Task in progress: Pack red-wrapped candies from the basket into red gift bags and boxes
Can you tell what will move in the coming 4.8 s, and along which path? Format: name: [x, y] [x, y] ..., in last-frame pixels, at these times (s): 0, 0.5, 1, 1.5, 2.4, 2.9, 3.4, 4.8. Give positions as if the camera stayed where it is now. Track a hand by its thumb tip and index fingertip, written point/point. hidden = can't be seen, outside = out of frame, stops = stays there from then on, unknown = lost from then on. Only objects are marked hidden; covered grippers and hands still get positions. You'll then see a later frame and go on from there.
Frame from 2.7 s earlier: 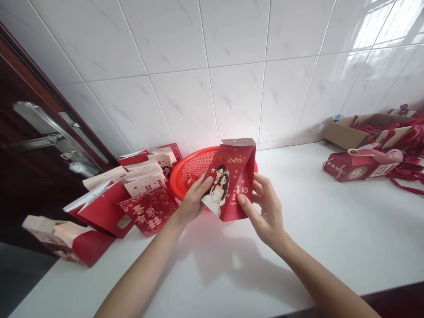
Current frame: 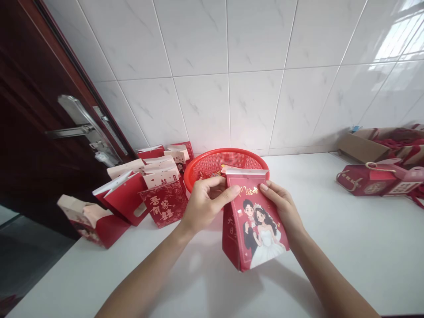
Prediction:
red gift bag with bride and groom picture: [253, 219] [250, 239] [241, 243] [243, 220] [242, 222] [239, 222] [230, 232] [227, 241]
left hand: [243, 187]/[242, 190] [241, 185]/[234, 206] [238, 183]/[228, 203] [237, 186]/[239, 187] [234, 195]/[232, 195] [227, 216]/[230, 208] [221, 211]/[224, 205] [222, 211]/[222, 214]
right hand: [259, 184]/[258, 191] [248, 190]/[242, 199] unknown

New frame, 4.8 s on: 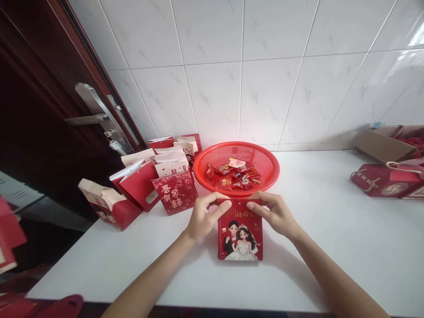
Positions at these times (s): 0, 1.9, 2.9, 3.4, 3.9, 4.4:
red gift bag with bride and groom picture: [240, 230] [359, 176] [364, 175] stops
small open red gift box: hidden [167, 218] [167, 218] [180, 219] [249, 220] [254, 222]
left hand: [232, 201]/[231, 205] [244, 226]/[247, 229] [202, 228]/[213, 229] [189, 221]/[189, 226] [246, 237]/[245, 246] [259, 257]/[254, 260]
right hand: [247, 203]/[245, 209] [354, 156]/[372, 148] [247, 195]/[252, 201] [248, 188]/[246, 187] [258, 197]/[253, 190] [260, 227]/[263, 215]

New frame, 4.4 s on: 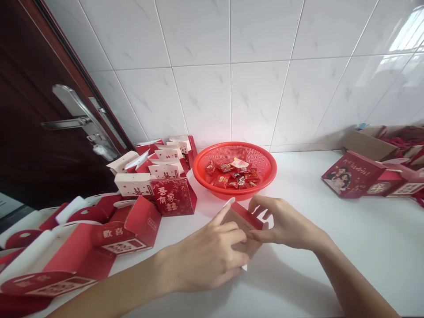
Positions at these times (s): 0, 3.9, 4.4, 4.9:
right hand: [247, 234]/[250, 221] [239, 183]/[236, 183] [239, 180]/[235, 184] [231, 160]/[230, 161]

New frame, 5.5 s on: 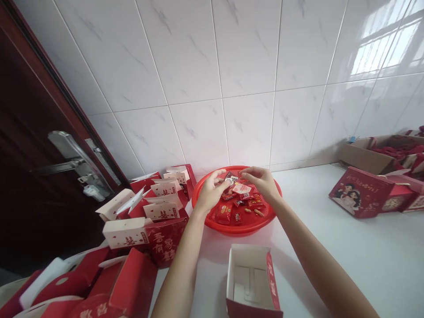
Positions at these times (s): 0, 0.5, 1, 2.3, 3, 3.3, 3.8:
large red candy packet with yellow characters: [224, 213] [224, 213] [224, 213] [224, 213] [224, 213] [224, 213] [258, 210]
pale pink candy packet: [241, 189] [239, 187] hidden hidden hidden hidden [243, 180]
bunch of small red and silver candies: [229, 180] [230, 189] [230, 197] [219, 186] [231, 169] [232, 181] [217, 178]
right hand: [241, 173]/[239, 175] [246, 195]/[241, 184] [232, 191]/[232, 188] [228, 200]/[227, 195] [235, 177]/[229, 164] [235, 189]/[225, 174] [253, 214]/[248, 207]

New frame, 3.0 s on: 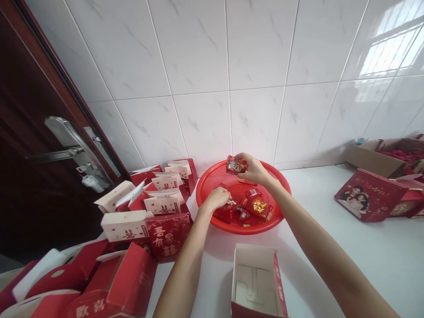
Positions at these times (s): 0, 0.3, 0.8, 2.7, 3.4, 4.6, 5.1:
large red candy packet with yellow characters: [258, 206] [258, 206] [262, 208] [232, 175] [227, 184] [246, 182] [263, 183]
bunch of small red and silver candies: [236, 165] [237, 178] [221, 174] [222, 188] hidden hidden hidden
small red-wrapped candy: hidden hidden hidden hidden [251, 193] [259, 169] [279, 162]
left hand: [233, 192]/[231, 198] [231, 179]/[233, 182] [220, 175]/[219, 177] [226, 177]/[220, 185] [226, 178]/[221, 185] [239, 176]/[240, 175] [240, 161]/[224, 184]
right hand: [240, 174]/[234, 160] [239, 186]/[229, 170] [256, 213]/[251, 204] unknown

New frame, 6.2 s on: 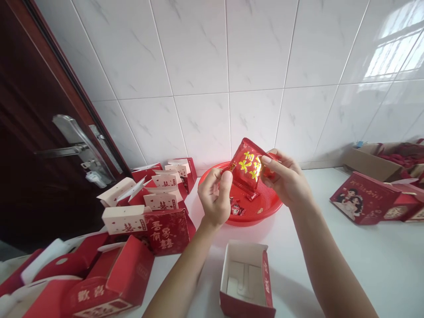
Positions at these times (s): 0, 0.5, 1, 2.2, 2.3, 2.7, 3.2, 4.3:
large red candy packet with yellow characters: [248, 164] [244, 200] [233, 226] [216, 227] [218, 228] [220, 226] [222, 227] [224, 228]
small red-wrapped candy: [271, 163] [265, 183] [272, 225] [244, 212] [244, 212] [244, 212] [246, 212] [248, 214]
left hand: [228, 171]/[225, 191] [231, 207]/[235, 203] [222, 221]/[226, 228] [197, 226]/[216, 245] [203, 231]/[218, 246] [215, 238]/[220, 253] [215, 238]/[218, 258] [217, 238]/[218, 261]
right hand: [259, 158]/[269, 167] [250, 190]/[260, 191] [263, 210]/[264, 219] [230, 217]/[238, 223] [231, 216]/[240, 222] [233, 217]/[242, 222] [234, 219]/[245, 223] [237, 220]/[242, 223]

